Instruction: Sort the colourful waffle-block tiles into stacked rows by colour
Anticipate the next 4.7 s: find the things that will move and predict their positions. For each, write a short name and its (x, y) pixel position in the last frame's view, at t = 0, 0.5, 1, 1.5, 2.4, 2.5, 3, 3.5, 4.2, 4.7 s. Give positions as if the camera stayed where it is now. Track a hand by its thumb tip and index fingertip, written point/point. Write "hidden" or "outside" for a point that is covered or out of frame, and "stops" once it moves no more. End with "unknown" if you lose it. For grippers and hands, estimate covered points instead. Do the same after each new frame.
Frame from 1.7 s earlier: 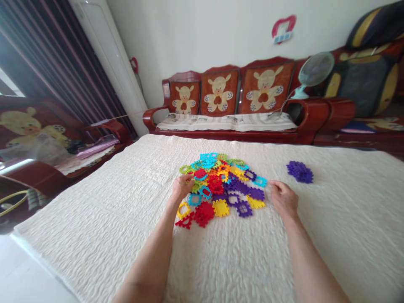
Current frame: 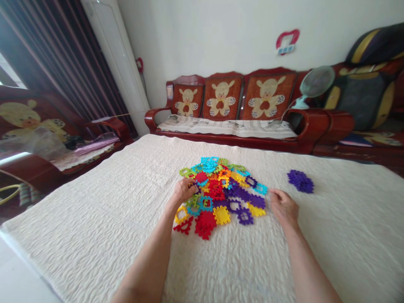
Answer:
green lattice tile: (193, 187) (192, 192) (191, 197) stops
left hand: (193, 187)/(197, 183) (217, 181)/(219, 183) (232, 175)/(234, 171) (228, 178)/(232, 178) (226, 189)/(231, 188) (225, 194)/(229, 192) (233, 208)/(233, 198) (255, 194)/(252, 178) (219, 213)/(218, 206) (235, 186)/(235, 186)

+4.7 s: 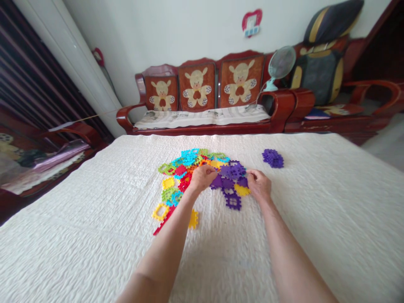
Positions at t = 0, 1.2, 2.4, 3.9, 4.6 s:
solid purple tile: hidden (230, 183) (230, 183) (230, 183) (270, 169)
left hand: (213, 174)/(214, 173) (206, 168)/(209, 163) (210, 167)/(214, 163) stops
right hand: (251, 175)/(246, 172) (252, 174)/(246, 172) (246, 177)/(244, 172) (241, 183)/(234, 181) (280, 171)/(275, 163)

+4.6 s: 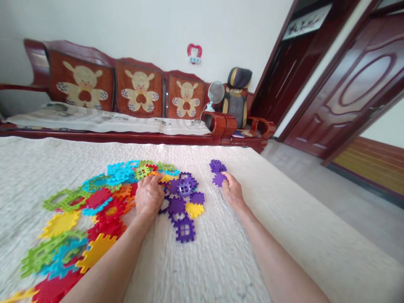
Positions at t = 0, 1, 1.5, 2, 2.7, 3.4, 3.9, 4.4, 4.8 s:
solid purple tile: (218, 179) (223, 172) (223, 172) (223, 171) (221, 173) hidden hidden hidden hidden
solid purple tile: (197, 198) (197, 198) (197, 198) (197, 198) (197, 198) (224, 172) stops
right hand: (226, 181)/(221, 173) (229, 173)/(225, 166) (220, 177)/(224, 166) (220, 175)/(222, 164) (206, 199)/(199, 199) (231, 169)/(225, 168) (229, 171)/(223, 169) (222, 173)/(216, 169) (192, 189)/(183, 179)

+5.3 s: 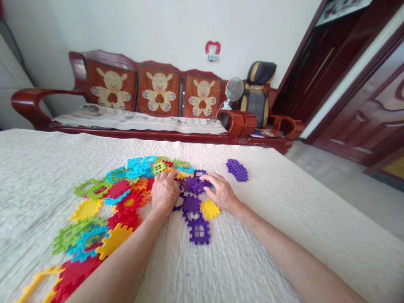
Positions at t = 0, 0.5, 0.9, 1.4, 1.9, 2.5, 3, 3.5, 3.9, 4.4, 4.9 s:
purple window tile: (202, 183) (225, 174) (243, 175) stops
solid purple tile: hidden (204, 184) (204, 184) (204, 184) (204, 184) (204, 184) (206, 183) (226, 177) (226, 186) (225, 182) (226, 194)
right hand: (206, 188)/(199, 180) (229, 173)/(224, 168) (251, 176)/(242, 171) (248, 178)/(238, 174) (246, 177)/(240, 170) (211, 190)/(203, 178) (210, 190)/(205, 180) (220, 181)/(223, 178) (227, 185)/(221, 181) (231, 187)/(223, 183) (226, 199)/(222, 190)

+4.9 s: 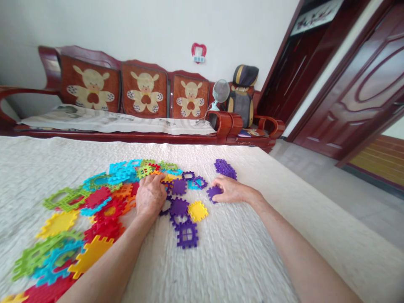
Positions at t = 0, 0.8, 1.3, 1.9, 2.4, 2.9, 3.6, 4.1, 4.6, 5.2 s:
solid purple tile: (215, 194) (232, 176) (231, 176) (231, 176) (231, 176) (231, 176) hidden hidden hidden hidden
purple open frame tile: (199, 183) (199, 183) (199, 183) (199, 183) (209, 185) (213, 194) (234, 179) stops
right hand: (215, 199)/(212, 190) (239, 174)/(234, 172) (235, 170)/(230, 168) (209, 189)/(195, 178) (215, 191)/(201, 181) (216, 190)/(216, 186) (240, 177)/(238, 174) (239, 177)/(235, 173) (238, 176)/(234, 171) (205, 188)/(196, 178)

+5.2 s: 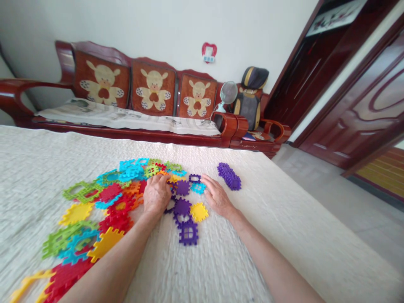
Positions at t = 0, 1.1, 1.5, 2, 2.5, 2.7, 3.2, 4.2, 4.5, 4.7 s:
purple rectangular frame tile: (194, 178) (201, 180) (231, 176) (237, 183) (238, 185) (235, 184) (234, 184) (234, 184) hidden hidden
solid purple tile: (183, 188) (183, 188) (183, 188) (183, 188) (183, 188) (183, 188) (183, 188) (196, 186) (235, 190) (238, 185)
right hand: (206, 191)/(199, 180) (204, 185)/(198, 182) (236, 179)/(231, 175) (247, 181)/(241, 179) (245, 181)/(238, 179) (240, 180)/(237, 174) (195, 188)/(191, 178) (204, 185)/(200, 182) (242, 189)/(239, 184) (246, 185)/(243, 181)

